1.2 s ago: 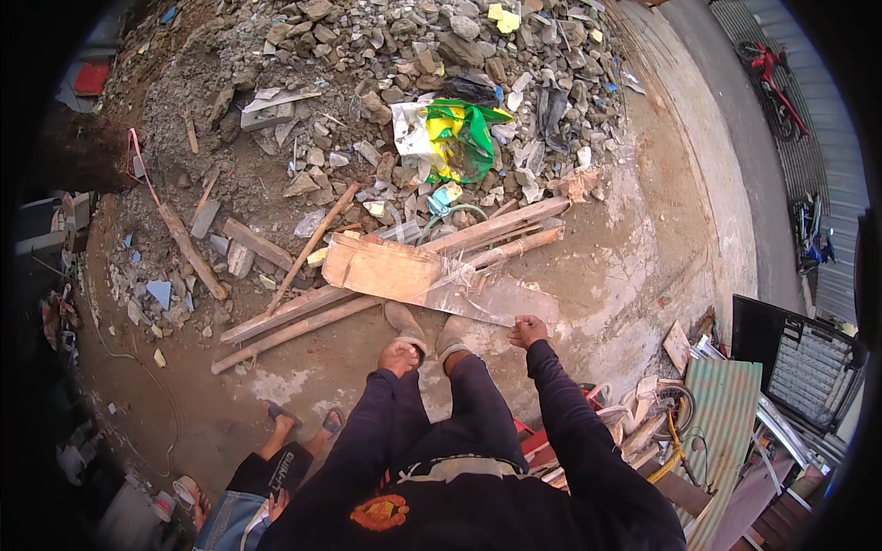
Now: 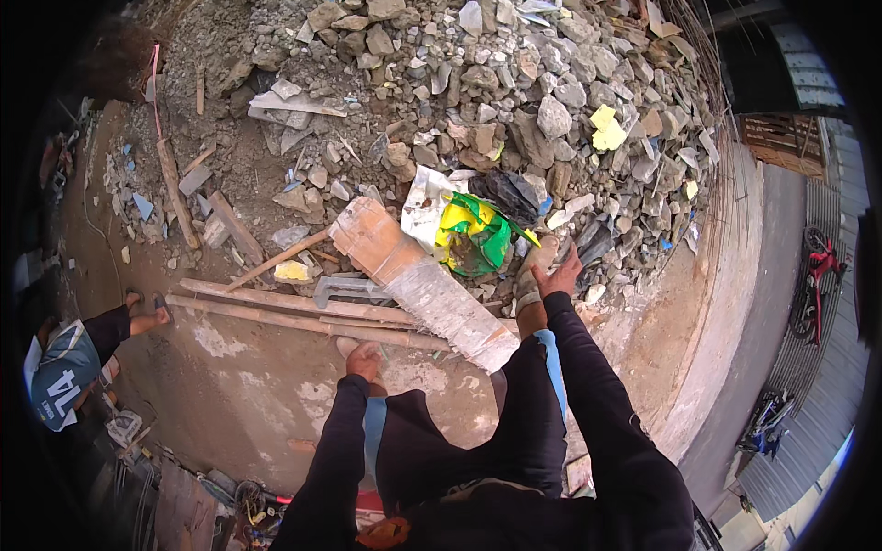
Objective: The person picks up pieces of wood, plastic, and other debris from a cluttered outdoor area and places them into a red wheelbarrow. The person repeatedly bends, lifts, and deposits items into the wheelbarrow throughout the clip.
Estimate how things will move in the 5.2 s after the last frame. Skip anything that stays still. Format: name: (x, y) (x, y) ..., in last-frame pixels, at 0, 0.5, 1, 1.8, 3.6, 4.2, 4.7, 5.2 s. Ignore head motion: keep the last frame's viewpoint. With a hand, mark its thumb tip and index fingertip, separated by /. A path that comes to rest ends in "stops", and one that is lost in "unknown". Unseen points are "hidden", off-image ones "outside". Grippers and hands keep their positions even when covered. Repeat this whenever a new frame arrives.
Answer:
broken plywood sheet: (418, 281) (418, 281) (424, 297) (380, 264) (143, 171) (225, 122) (498, 158) (620, 310)
green, yellow and white sack bunched with black plastic bag: (469, 220) (448, 219) (444, 238) (464, 231) (574, 290) (522, 507) outside outside
left hand: (375, 351)/(372, 342) (404, 306)/(384, 305) (410, 307)/(390, 314) (353, 310)/(350, 325) (123, 385)/(126, 409) (185, 378)/(158, 344) (427, 360)/(413, 334) (527, 495)/(538, 487)
right hand: (531, 265)/(568, 244) (492, 231)/(496, 211) (455, 264)/(458, 243) (490, 219)/(495, 210) (567, 358)/(611, 341) (491, 535)/(496, 535) outside outside

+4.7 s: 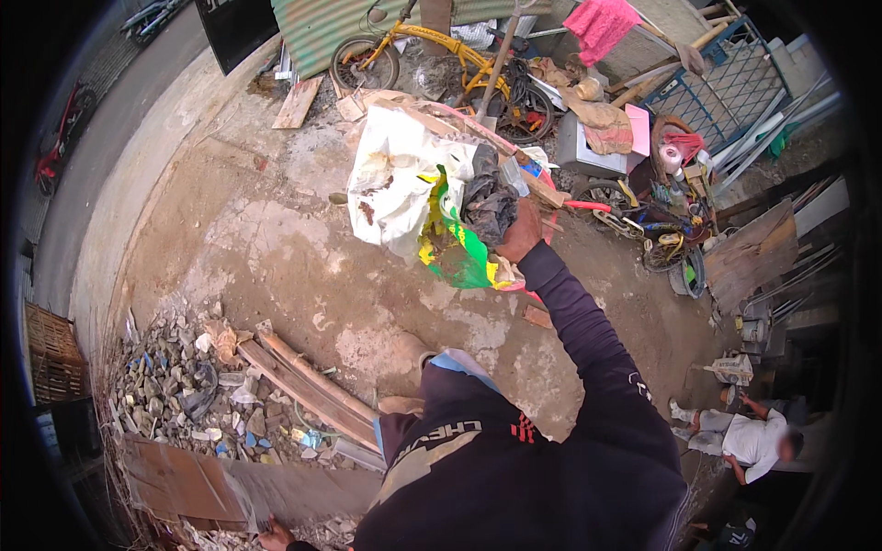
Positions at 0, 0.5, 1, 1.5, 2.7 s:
broken plywood sheet: (241, 492) (187, 371) (256, 209) (523, 66) (453, 187)
green, yellow and white sack bunched with black plastic bag: (430, 200) (546, 117) (486, 176) (491, 184) (500, 156)
left hand: (269, 514)/(267, 533) (216, 440)/(210, 437) (253, 313)/(249, 304) (471, 95)/(472, 92) (421, 192)/(396, 195)
right hand: (476, 232)/(490, 202) (588, 150)/(591, 138) (487, 232)/(488, 202) (492, 229)/(498, 206) (533, 207)/(542, 196)

